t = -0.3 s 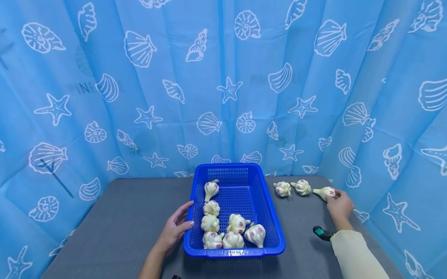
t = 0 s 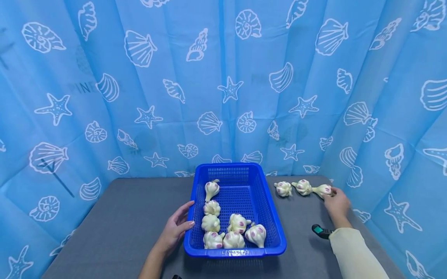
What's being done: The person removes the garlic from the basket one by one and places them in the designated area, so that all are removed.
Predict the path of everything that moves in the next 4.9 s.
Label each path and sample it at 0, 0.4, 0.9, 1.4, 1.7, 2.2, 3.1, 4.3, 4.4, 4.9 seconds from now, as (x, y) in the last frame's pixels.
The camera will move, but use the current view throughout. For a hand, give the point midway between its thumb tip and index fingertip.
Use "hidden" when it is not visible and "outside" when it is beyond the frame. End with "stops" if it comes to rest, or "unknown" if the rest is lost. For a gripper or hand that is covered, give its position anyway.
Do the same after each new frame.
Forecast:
right hand: (334, 193) (328, 191) (328, 191) (328, 190) (329, 189) (331, 189) (324, 184) (272, 176) (268, 177) (247, 188)

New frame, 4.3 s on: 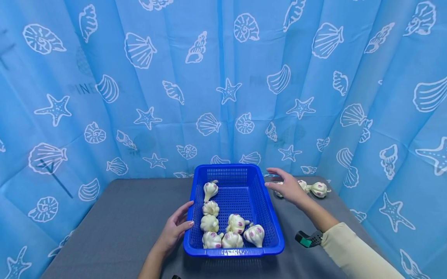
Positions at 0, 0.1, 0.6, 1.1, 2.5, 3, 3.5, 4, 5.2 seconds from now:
white garlic bulb with purple marks: (236, 224) (236, 224) (236, 224) (236, 224) (234, 220) (236, 208) (241, 198) (251, 187) (284, 189)
right hand: (270, 176) (266, 177) (246, 189) (234, 204) (234, 220) (236, 207) (242, 195) (254, 183) (287, 184)

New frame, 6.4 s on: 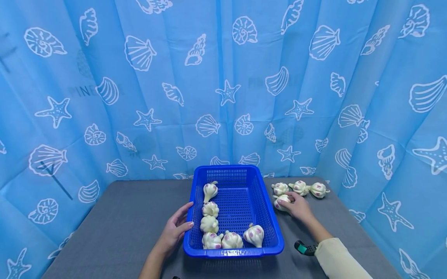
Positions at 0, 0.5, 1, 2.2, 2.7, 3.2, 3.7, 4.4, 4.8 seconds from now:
right hand: (287, 198) (288, 197) (288, 198) (276, 176) (257, 173) (237, 180) (224, 191) (208, 209) (210, 210)

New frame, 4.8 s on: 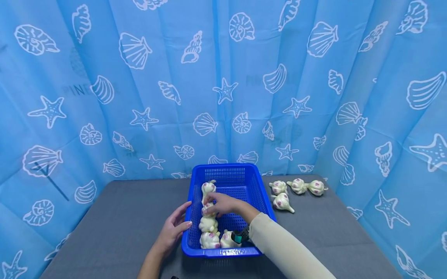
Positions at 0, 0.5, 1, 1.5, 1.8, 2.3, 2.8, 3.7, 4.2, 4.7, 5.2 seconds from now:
white garlic bulb with purple marks: (209, 210) (212, 209) (213, 207) (218, 203) (225, 202) (237, 190) (249, 183) (281, 180) (296, 188) (304, 200) (305, 205)
right hand: (208, 210) (211, 209) (212, 208) (220, 201) (225, 199) (239, 187) (253, 179) (286, 177) (301, 186) (308, 196) (308, 201)

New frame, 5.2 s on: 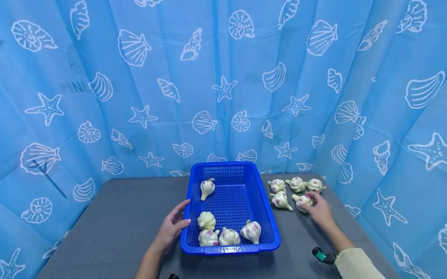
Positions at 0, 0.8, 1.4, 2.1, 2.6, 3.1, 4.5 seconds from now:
right hand: (307, 199) (304, 199) (304, 194) (293, 178) (279, 168) (262, 162) (225, 173)

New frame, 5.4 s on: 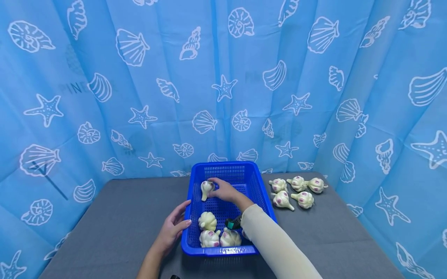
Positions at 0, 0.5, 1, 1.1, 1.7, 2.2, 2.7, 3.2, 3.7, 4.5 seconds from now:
white garlic bulb with purple marks: (207, 188) (207, 197) (207, 200) (207, 200) (212, 196) (215, 193) (224, 193) (235, 191) (259, 185) (295, 182)
right hand: (212, 187) (211, 191) (208, 199) (208, 200) (213, 195) (217, 192) (226, 192) (238, 191) (262, 183) (299, 181)

